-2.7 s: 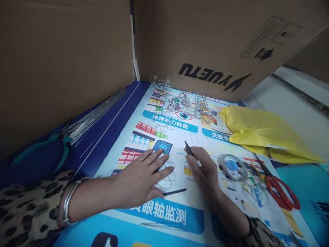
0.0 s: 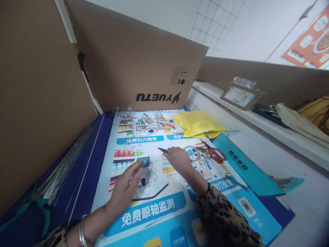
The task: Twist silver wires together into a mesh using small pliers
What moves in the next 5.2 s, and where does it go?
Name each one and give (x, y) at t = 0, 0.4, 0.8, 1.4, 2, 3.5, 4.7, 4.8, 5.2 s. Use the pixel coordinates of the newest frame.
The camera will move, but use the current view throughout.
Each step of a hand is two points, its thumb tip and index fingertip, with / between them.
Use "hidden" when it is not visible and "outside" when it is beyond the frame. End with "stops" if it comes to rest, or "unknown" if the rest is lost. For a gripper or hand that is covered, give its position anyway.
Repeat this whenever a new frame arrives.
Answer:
small dark pliers: (166, 152) (147, 171) (145, 175) (165, 155) (162, 161) (154, 171) (152, 173) stops
left hand: (141, 173)/(144, 161) (135, 166)/(134, 155) (135, 167)/(140, 163) (121, 147)/(123, 149) (137, 155)/(138, 158) (144, 164)/(142, 169) stops
right hand: (164, 154)/(169, 155) (145, 176)/(151, 174) (143, 179)/(149, 178) (164, 158)/(160, 158) (160, 165)/(158, 162) (152, 176)/(157, 168) (153, 176)/(158, 169) (153, 176)/(158, 170) (151, 177)/(158, 173)

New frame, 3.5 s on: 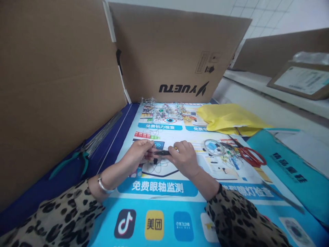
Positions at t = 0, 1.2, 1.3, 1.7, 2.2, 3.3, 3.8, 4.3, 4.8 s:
small dark pliers: (166, 153) (164, 153) (164, 153) (163, 154) (162, 155) (161, 158) (161, 158) (165, 154) (163, 155)
right hand: (164, 156)/(169, 151) (164, 156)/(170, 152) (164, 156)/(170, 152) (163, 157)/(170, 156) (161, 159)/(169, 157) (161, 160)/(167, 161) (162, 161)/(168, 166) (164, 156)/(169, 156) (164, 159)/(168, 153)

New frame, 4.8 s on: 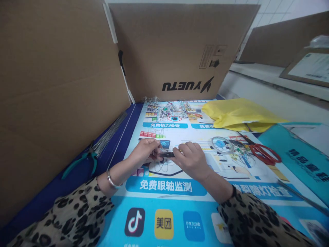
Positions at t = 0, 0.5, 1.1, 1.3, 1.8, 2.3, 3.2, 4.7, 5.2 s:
small dark pliers: (170, 154) (166, 158) (166, 158) (166, 158) (166, 158) (166, 158) (166, 159) (167, 161) (167, 161)
left hand: (162, 141)/(161, 148) (163, 144)/(163, 152) (165, 146)/(163, 153) (164, 146)/(164, 154) (165, 147)/(163, 153) (165, 147)/(162, 154) (165, 146)/(160, 153) (165, 148)/(163, 155) (165, 150)/(164, 157)
right hand: (171, 158)/(175, 152) (170, 158)/(173, 154) (173, 155)/(173, 154) (174, 156)/(173, 155) (174, 155)/(173, 154) (173, 155)/(173, 155) (170, 159)/(172, 155) (165, 163)/(172, 169) (165, 164)/(175, 171)

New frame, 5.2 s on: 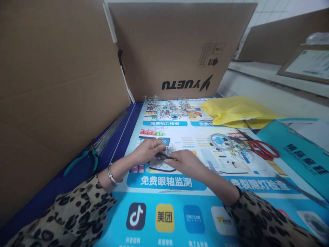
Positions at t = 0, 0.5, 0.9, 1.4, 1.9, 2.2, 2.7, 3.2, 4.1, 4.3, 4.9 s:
small dark pliers: (168, 157) (170, 157) (173, 148) (174, 142) (175, 142) (174, 144) (173, 145) (175, 143) (173, 146) stops
left hand: (165, 146)/(164, 153) (164, 142)/(163, 149) (161, 139)/(163, 144) (162, 136)/(160, 138) (161, 136)/(160, 138) (162, 136)/(160, 137) (162, 138)/(161, 139) (154, 132)/(155, 134) (157, 140)/(156, 144) stops
right hand: (165, 160)/(176, 166) (169, 160)/(174, 162) (170, 150)/(175, 155) (171, 143)/(176, 149) (172, 145)/(178, 150) (171, 146)/(179, 151) (171, 148)/(178, 153) (174, 146)/(179, 149) (173, 148)/(179, 149) stops

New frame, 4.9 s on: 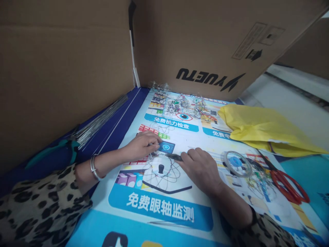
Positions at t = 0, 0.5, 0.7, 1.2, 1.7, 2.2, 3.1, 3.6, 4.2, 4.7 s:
left hand: (159, 146)/(155, 151) (158, 146)/(159, 147) (160, 144)/(162, 146) (166, 153)/(167, 153) (166, 152)/(166, 153) (161, 149)/(162, 151) (161, 148)/(162, 151) (161, 149)/(162, 153) stops
right hand: (176, 161)/(184, 162) (176, 161)/(184, 161) (176, 160)/(184, 161) (176, 160)/(184, 161) (176, 160)/(184, 160) (180, 160)/(184, 155) (176, 163)/(181, 163) stops

